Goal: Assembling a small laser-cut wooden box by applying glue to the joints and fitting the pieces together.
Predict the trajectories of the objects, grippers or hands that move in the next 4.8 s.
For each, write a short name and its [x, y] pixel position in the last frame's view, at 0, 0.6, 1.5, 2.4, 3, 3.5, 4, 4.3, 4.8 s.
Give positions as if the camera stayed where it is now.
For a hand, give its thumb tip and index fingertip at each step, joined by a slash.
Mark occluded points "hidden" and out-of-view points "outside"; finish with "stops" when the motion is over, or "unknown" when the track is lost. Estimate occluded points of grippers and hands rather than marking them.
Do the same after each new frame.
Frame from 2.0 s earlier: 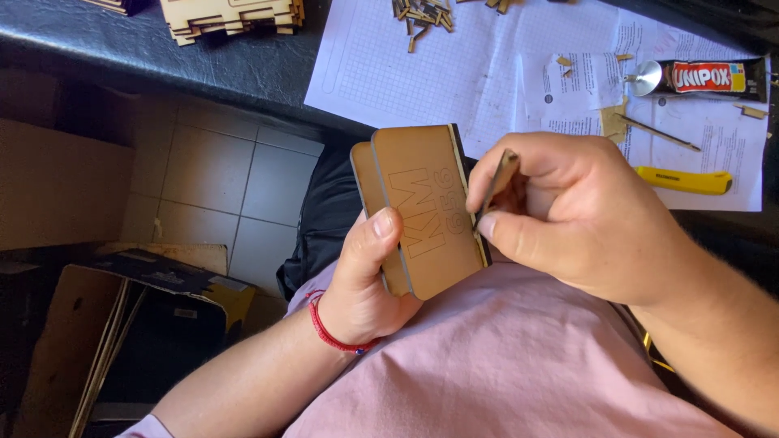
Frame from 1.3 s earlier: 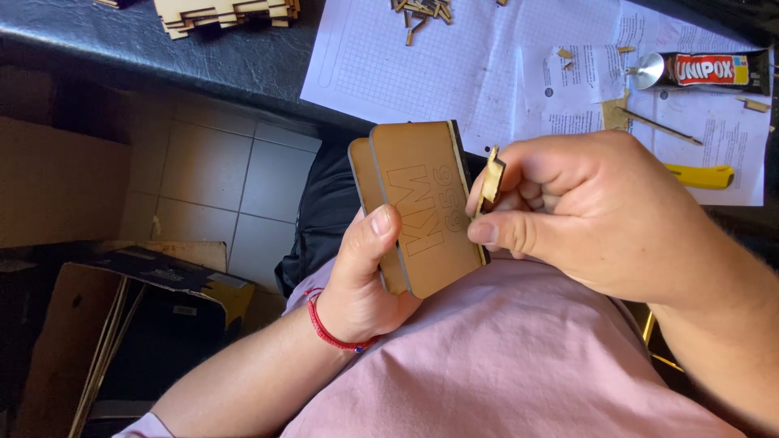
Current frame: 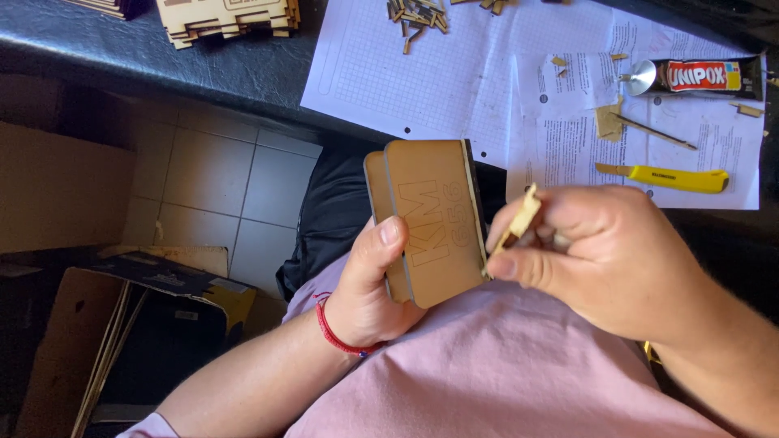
wooden box engraved KM 656: [428, 221] [433, 222] [433, 225] [443, 234] [445, 233] [446, 231] [447, 233] [446, 231] [451, 235]
long notched wooden strip: [516, 226] [500, 98] [533, 81] [517, 150] [526, 121] [533, 138] [524, 131] [528, 123] [528, 125]
left hand: [399, 226]/[454, 180] [402, 222]/[453, 177] [395, 225]/[456, 188] [416, 235]/[466, 195] [418, 233]/[469, 197] [416, 232]/[470, 188] [422, 232]/[475, 196] [420, 231]/[472, 190] [428, 233]/[476, 197]
right hand: [488, 265]/[496, 259] [459, 144]/[477, 140] [478, 110]/[498, 105] [478, 188]/[490, 184] [481, 148]/[498, 145] [487, 166]/[503, 158] [488, 154]/[502, 162] [486, 147]/[499, 150] [487, 145]/[499, 150]

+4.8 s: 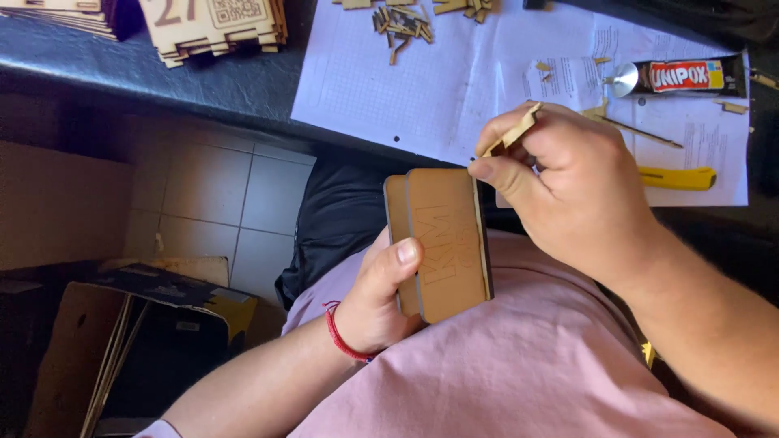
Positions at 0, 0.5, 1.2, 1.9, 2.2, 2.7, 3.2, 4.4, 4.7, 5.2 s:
long notched wooden strip: [510, 134] [510, 280] [504, 122] [503, 172] [511, 236] [548, 253] [526, 238] [509, 272] [655, 284] [550, 332]
left hand: [416, 242]/[464, 204] [410, 239]/[458, 203] [413, 242]/[461, 202] [404, 238]/[453, 194] [409, 241]/[454, 198] [407, 243]/[462, 206] [409, 240]/[469, 211] [402, 232]/[464, 212] [392, 232]/[449, 202] [400, 223]/[461, 200]
right hand: [472, 154]/[484, 158] [481, 298]/[494, 287] [467, 138]/[479, 148] [464, 186]/[482, 178] [477, 258]/[488, 247] [502, 273]/[513, 282] [490, 270]/[500, 267] [479, 302]/[490, 305] [611, 316]/[580, 308] [502, 334]/[512, 303]

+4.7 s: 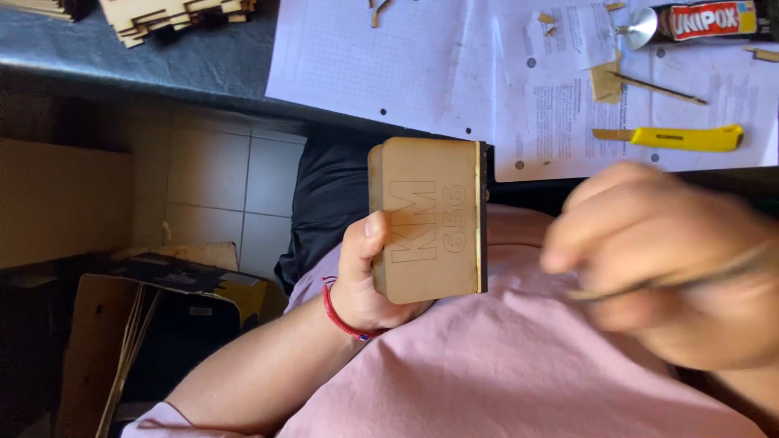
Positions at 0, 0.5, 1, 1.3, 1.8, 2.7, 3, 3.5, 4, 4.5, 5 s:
wooden box engraved KM 656: [430, 219] [434, 216] [425, 211] [415, 202] [409, 194] [371, 179] [376, 195] [538, 208] [560, 276] [565, 287] [623, 303]
long notched wooden strip: [669, 279] [547, 330] [560, 362] [556, 294] [522, 289] [575, 23] outside outside stops
left hand: [381, 220]/[444, 184] [388, 211]/[456, 182] [379, 207]/[451, 177] [372, 203]/[441, 168] [366, 195]/[427, 158] [318, 186]/[393, 104] [296, 209]/[439, 106] [549, 295]/[494, 110] [551, 341]/[526, 186] [579, 406]/[559, 162] [554, 415]/[535, 137]
right hand: [618, 313]/[584, 300] [498, 329]/[510, 295] [502, 362]/[514, 326] [522, 268]/[499, 248] [491, 240]/[479, 237] [577, 20]/[567, 25] [588, 1]/outside [548, 303]/[569, 100] [580, 369]/[614, 185] [572, 390]/[769, 162] [588, 393]/outside

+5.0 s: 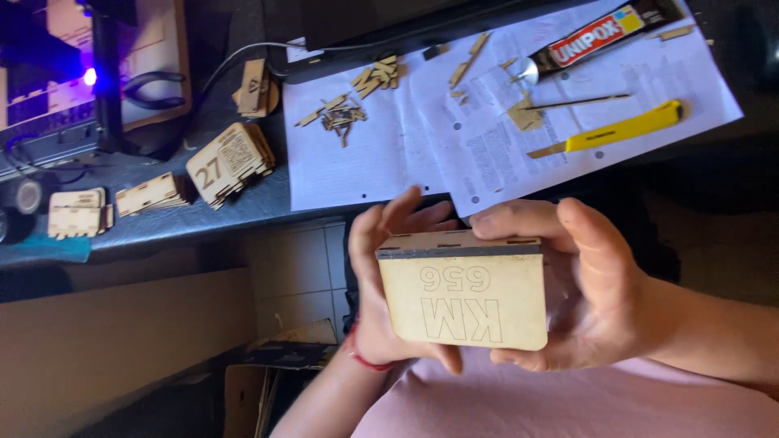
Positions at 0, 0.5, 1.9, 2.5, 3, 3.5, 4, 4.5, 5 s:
wooden box engraved KM 656: [463, 290] [479, 308] [396, 305] [433, 296] [448, 302] [410, 301] [421, 299] [446, 308] [448, 297]
left hand: [449, 375]/[378, 211] [466, 390]/[425, 258] [395, 379]/[338, 241] [440, 365]/[372, 244] [461, 363]/[398, 242] [386, 368]/[362, 226] [400, 359]/[369, 227] [442, 376]/[395, 244] [413, 333]/[436, 211]
right hand: [505, 363]/[573, 208] [511, 365]/[501, 243] [530, 401]/[463, 276] [505, 395]/[432, 263] [472, 404]/[404, 267] [588, 322]/[565, 269] [538, 293]/[520, 278] [518, 280]/[524, 274] [520, 306]/[501, 287]

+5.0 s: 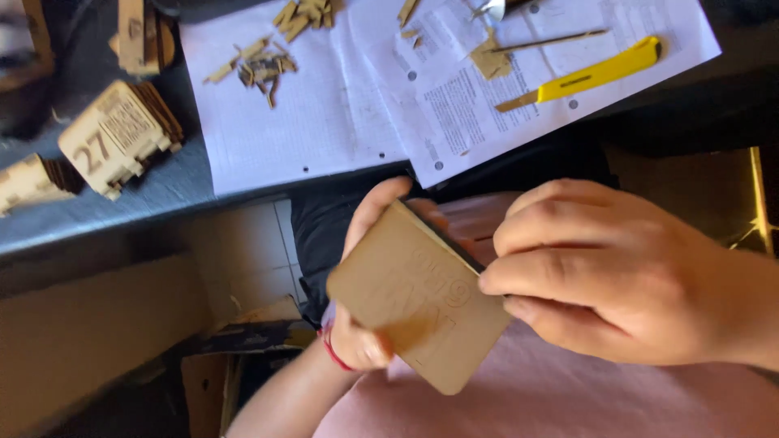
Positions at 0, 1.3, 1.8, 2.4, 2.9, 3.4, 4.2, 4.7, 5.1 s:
wooden box engraved KM 656: [422, 296] [417, 277] [416, 277] [427, 296] [478, 292] [391, 283] [397, 260] [390, 264] [405, 268]
short wooden scrap: outside outside outside outside outside outside outside [571, 92] [474, 243]
left hand: [383, 353]/[399, 185] [384, 308]/[425, 172] [381, 310]/[420, 171] [422, 375]/[366, 215] [450, 368]/[385, 208] [330, 239]/[356, 231] [401, 296]/[399, 278] [374, 325]/[346, 184] [411, 331]/[351, 198]
right hand: [511, 300]/[488, 280] [521, 275]/[485, 295] [555, 322]/[500, 298] [546, 327]/[480, 265] [537, 293]/[502, 247] [596, 293]/[510, 259] outside [678, 4]/outside [493, 254]/[482, 235]

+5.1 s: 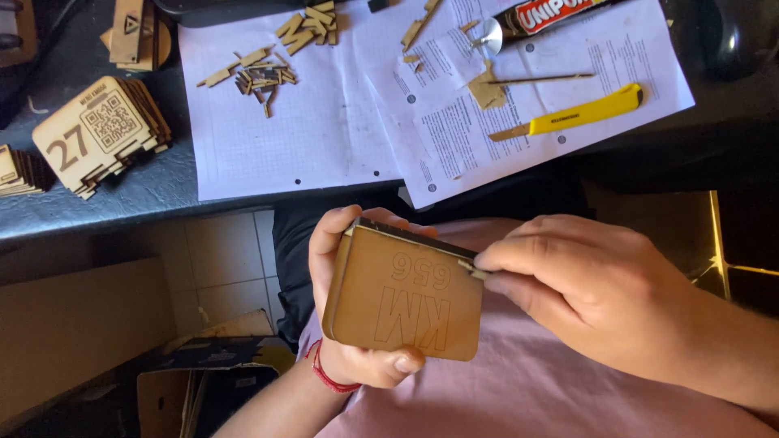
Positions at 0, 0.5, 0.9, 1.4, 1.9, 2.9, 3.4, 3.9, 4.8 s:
wooden box engraved KM 656: [405, 291] [410, 289] [411, 288] [416, 286] [420, 284] [413, 275] [438, 282] [431, 284] [450, 299]
short wooden scrap: [473, 269] [476, 256] [477, 264] [491, 251] [482, 259] [489, 254] [453, 236] [478, 253] [417, 220]
left hand: [409, 358]/[352, 216] [417, 359]/[359, 217] [421, 358]/[366, 217] [421, 353]/[370, 211] [426, 349]/[378, 210] [417, 338]/[371, 202] [458, 349]/[398, 211] [450, 352]/[399, 209] [471, 368]/[422, 219]
right hand: [491, 281]/[482, 261] [502, 271]/[483, 253] [493, 270]/[482, 261] [506, 266]/[498, 254] [496, 267]/[489, 261] [511, 258]/[506, 253] [474, 253]/[472, 244] [499, 272]/[501, 257] [445, 230]/[435, 221]

